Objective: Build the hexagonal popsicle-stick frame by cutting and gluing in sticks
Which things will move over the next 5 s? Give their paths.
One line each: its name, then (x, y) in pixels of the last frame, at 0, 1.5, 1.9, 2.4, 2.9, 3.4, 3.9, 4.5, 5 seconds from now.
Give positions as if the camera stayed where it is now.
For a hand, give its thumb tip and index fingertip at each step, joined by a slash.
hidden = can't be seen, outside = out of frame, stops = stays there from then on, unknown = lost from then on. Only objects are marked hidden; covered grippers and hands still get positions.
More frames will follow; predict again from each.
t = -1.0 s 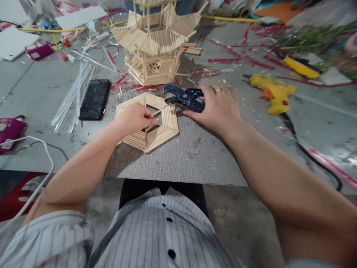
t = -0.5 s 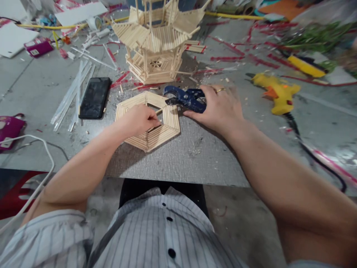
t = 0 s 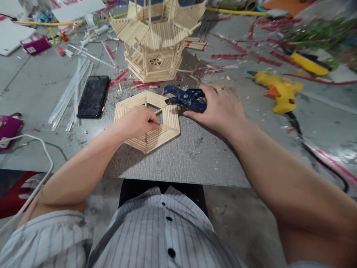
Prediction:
blue hand cutter: (187, 98) (185, 103) (185, 106) (183, 106) stops
short wooden stick: (155, 128) (167, 107) stops
left hand: (156, 126)/(157, 130) (162, 110)/(160, 111) (164, 111)/(162, 112) (166, 111)/(159, 118) (164, 112)/(159, 118) (163, 115)/(160, 122) unknown
right hand: (182, 113)/(194, 89) (187, 115)/(189, 86) (190, 116)/(186, 93) (189, 116)/(187, 97) (189, 117)/(188, 98) (187, 118)/(187, 100) (187, 119)/(184, 101) stops

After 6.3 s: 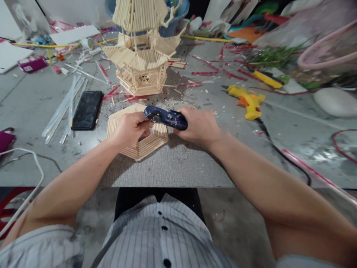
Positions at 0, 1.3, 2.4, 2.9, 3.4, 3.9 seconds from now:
left hand: (151, 124)/(151, 129) (146, 121)/(144, 125) stops
right hand: (174, 127)/(176, 118) (173, 126)/(173, 109) (173, 127)/(173, 110) (174, 127)/(174, 115) stops

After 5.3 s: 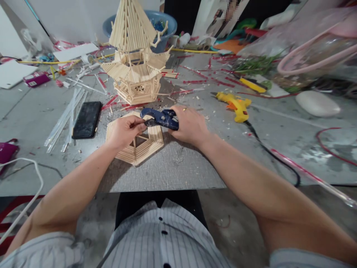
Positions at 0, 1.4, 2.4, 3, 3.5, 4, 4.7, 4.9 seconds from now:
blue hand cutter: (162, 118) (179, 110) (179, 110) (178, 111) (170, 121) (166, 127) stops
short wooden stick: (148, 121) (143, 143) (143, 144) (143, 145) (153, 128) (151, 132) stops
left hand: (144, 126)/(143, 128) (143, 141)/(144, 143) (140, 145)/(143, 147) (141, 145)/(143, 146) (148, 132)/(147, 133) (148, 131)/(146, 134) stops
right hand: (170, 128)/(170, 111) (183, 119)/(184, 99) (182, 120)/(183, 101) (181, 121)/(180, 100) (175, 129)/(165, 112) (172, 133)/(164, 120) stops

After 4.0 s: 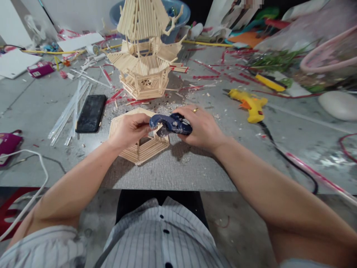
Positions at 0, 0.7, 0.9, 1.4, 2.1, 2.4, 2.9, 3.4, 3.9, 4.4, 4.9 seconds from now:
blue hand cutter: (173, 124) (172, 124) (171, 124) (171, 125) (171, 125) (171, 125) (180, 110) (177, 114) stops
short wooden stick: (157, 129) (156, 128) (156, 128) (156, 127) (153, 127) (151, 127) (149, 126) (148, 140) stops
left hand: (154, 127)/(152, 131) (153, 127)/(149, 131) (153, 127)/(149, 131) (150, 128)/(150, 131) (150, 128)/(149, 133) (150, 128)/(149, 132) (152, 127)/(150, 130) (147, 140)/(148, 141) stops
right hand: (179, 131)/(171, 117) (179, 132)/(171, 119) (180, 131)/(171, 119) (180, 131)/(172, 120) (180, 133)/(173, 122) (181, 133)/(174, 123) (184, 123)/(181, 105) (175, 125)/(179, 106) (174, 127)/(178, 106) stops

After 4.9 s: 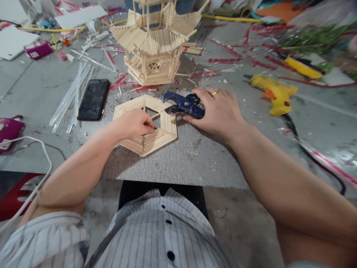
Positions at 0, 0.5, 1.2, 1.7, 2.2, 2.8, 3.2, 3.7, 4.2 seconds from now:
blue hand cutter: (185, 105) (185, 105) (184, 105) (184, 108) (182, 115) (180, 116) stops
short wooden stick: (153, 131) (153, 131) (153, 132) (159, 125) (165, 120) (163, 121) stops
left hand: (152, 132)/(152, 133) (152, 131)/(151, 132) (152, 130)/(150, 132) (159, 127)/(158, 128) (164, 120)/(159, 123) (165, 118)/(161, 123) (163, 119)/(162, 122) (165, 119)/(164, 124) (166, 118)/(159, 126)
right hand: (183, 117)/(187, 94) (183, 117)/(187, 94) (182, 117)/(186, 96) (181, 119)/(184, 96) (184, 122)/(179, 104) (185, 123)/(179, 108) stops

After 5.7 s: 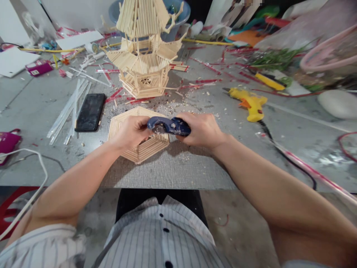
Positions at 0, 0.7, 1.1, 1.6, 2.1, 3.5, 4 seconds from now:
blue hand cutter: (170, 126) (178, 117) (171, 122) (170, 124) stops
short wooden stick: (154, 130) (160, 123) (157, 125) (155, 127) (155, 128) stops
right hand: (178, 133)/(174, 121) (182, 127)/(178, 111) (177, 129)/(174, 115) (177, 130)/(173, 117) (177, 131)/(175, 120) (178, 131)/(172, 118) (177, 132)/(174, 121)

